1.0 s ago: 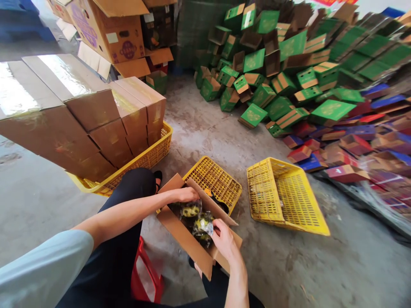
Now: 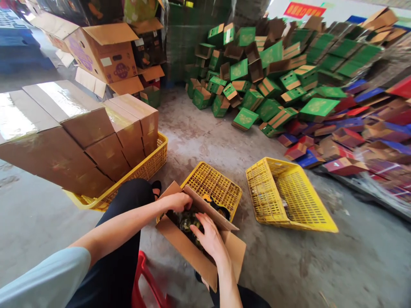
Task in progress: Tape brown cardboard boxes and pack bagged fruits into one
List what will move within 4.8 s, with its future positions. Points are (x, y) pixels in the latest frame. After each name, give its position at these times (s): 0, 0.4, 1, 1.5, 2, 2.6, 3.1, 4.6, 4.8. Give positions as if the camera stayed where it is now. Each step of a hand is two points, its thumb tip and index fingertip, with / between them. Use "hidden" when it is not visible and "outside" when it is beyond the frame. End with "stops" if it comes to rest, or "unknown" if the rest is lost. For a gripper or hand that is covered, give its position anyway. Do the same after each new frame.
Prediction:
green fruit in dotted plastic bag: (196, 226) (200, 218) (206, 218) (204, 218) (203, 223) (204, 227) (207, 225) (206, 227) (209, 232)
left hand: (181, 208)/(188, 209) (192, 201)/(196, 202) (186, 207)/(189, 207) (203, 208)/(202, 208) (186, 221)/(188, 217) (203, 219)/(203, 219) (188, 218)/(191, 213) (205, 217)/(195, 218) (190, 211)/(187, 213)
right hand: (193, 226)/(194, 214) (202, 216)/(201, 215) (214, 219)/(213, 218) (202, 220)/(205, 209) (203, 226)/(205, 216) (208, 223)/(205, 216) (207, 225)/(208, 218) (217, 225)/(211, 222) (219, 228)/(215, 225)

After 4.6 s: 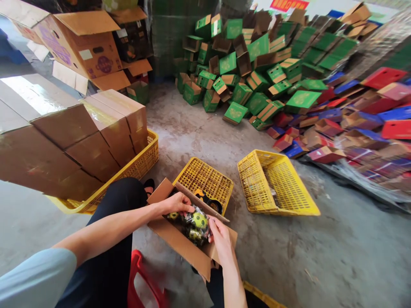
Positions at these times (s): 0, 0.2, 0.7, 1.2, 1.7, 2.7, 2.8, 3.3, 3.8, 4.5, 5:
green fruit in dotted plastic bag: (199, 220) (202, 225) (202, 231) (199, 232) (200, 232) (201, 235) (201, 235) (201, 235) (201, 235) hidden hidden
green fruit in dotted plastic bag: hidden hidden (193, 216) (193, 216) (193, 216) (196, 219) (197, 215) (197, 214) (196, 216) (192, 219) (190, 209)
left hand: (197, 210)/(188, 212) (183, 206)/(180, 208) (173, 217)/(180, 207) (176, 205)/(178, 206) unknown
right hand: (209, 217)/(204, 215) (212, 220)/(208, 217) (210, 218)/(209, 214) (207, 216)/(204, 210) (207, 216)/(203, 211) (208, 215)/(205, 218) (210, 215)/(206, 217) (210, 218)/(210, 222) (210, 218)/(210, 221) (203, 219)/(204, 225) (204, 213)/(202, 209)

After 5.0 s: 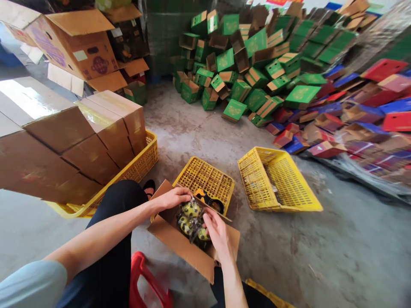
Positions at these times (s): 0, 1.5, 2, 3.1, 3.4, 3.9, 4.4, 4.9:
green fruit in dotted plastic bag: (191, 210) (200, 219) (199, 217) (201, 218) (203, 219) (196, 217) (198, 216) (201, 217)
left hand: (192, 197)/(192, 201) (197, 209)/(192, 206) (195, 207)/(188, 204) unknown
right hand: (206, 214)/(204, 210) (213, 218)/(208, 216) (214, 218)/(210, 214) (213, 221)/(212, 228) (215, 221)/(213, 225) (208, 216)/(208, 213) (204, 215)/(203, 212) (214, 214)/(211, 217)

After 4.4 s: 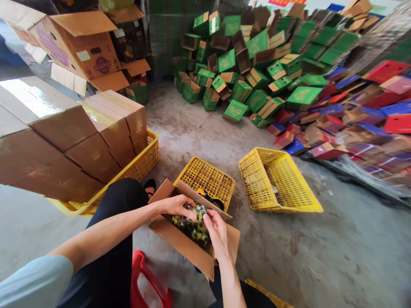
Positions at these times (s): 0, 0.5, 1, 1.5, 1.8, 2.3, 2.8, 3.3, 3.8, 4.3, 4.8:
green fruit in dotted plastic bag: (198, 215) (202, 215) (201, 218) (201, 216) (202, 218) (204, 221) (202, 235) stops
green fruit in dotted plastic bag: (181, 225) (181, 225) (181, 225) (181, 225) (180, 222) (181, 221) (192, 219) (203, 213) (203, 206) (203, 207) (202, 211)
left hand: (196, 220)/(197, 213) (199, 222)/(205, 204) (199, 208)/(195, 218) (182, 221)/(186, 209) (180, 229)/(183, 210) (183, 213)/(186, 213) (199, 207)/(195, 212) (198, 208)/(194, 208) (198, 199)/(196, 193) (201, 209)/(207, 198) (200, 207)/(205, 198)
right hand: (204, 214)/(203, 211) (214, 213)/(211, 216) (213, 213)/(211, 214) (218, 215)/(216, 216) (219, 218)/(217, 222) (217, 221)/(216, 221) (207, 217)/(204, 217) (218, 214)/(214, 217) (212, 217)/(219, 201) (213, 216)/(214, 205) (216, 215)/(214, 206)

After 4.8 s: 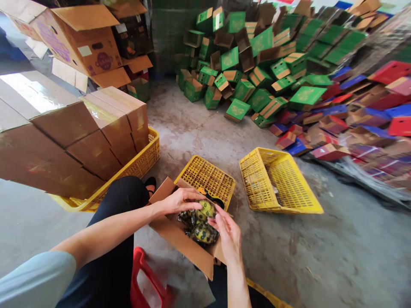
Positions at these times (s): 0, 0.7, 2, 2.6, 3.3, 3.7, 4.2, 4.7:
green fruit in dotted plastic bag: (205, 210) (203, 212) (202, 215) (198, 217) (199, 225) (199, 225) (196, 225) (197, 219)
left hand: (201, 206)/(207, 198) (202, 196)/(190, 205) (200, 204)/(207, 207) (202, 208)/(197, 217) (199, 223)/(199, 223) (198, 225)/(203, 219) (200, 221)/(195, 224) (203, 209)/(201, 216)
right hand: (218, 214)/(215, 205) (216, 214)/(214, 226) (215, 216)/(212, 215) (216, 215)/(212, 214) (214, 214)/(210, 215) (210, 216)/(208, 218) (208, 216)/(205, 219) (212, 215)/(207, 216)

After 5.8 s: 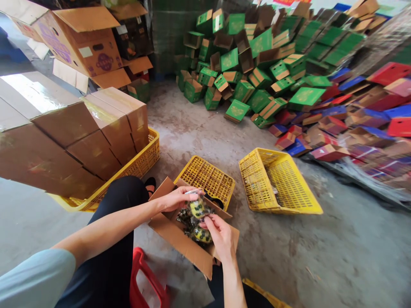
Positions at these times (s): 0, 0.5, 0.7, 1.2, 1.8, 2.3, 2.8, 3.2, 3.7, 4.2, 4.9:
green fruit in dotted plastic bag: (198, 208) (199, 211) (194, 214) (198, 211) (199, 212) (199, 215) (202, 215) (200, 217) (203, 210) stops
right hand: (206, 217)/(203, 216) (213, 217)/(210, 214) (209, 216)/(206, 215) (209, 213)/(205, 210) (203, 215)/(201, 206) (208, 216)/(205, 210) (214, 216)/(212, 215) (211, 215)/(212, 210) (212, 216)/(208, 207) (216, 218)/(212, 204) (209, 220)/(211, 208)

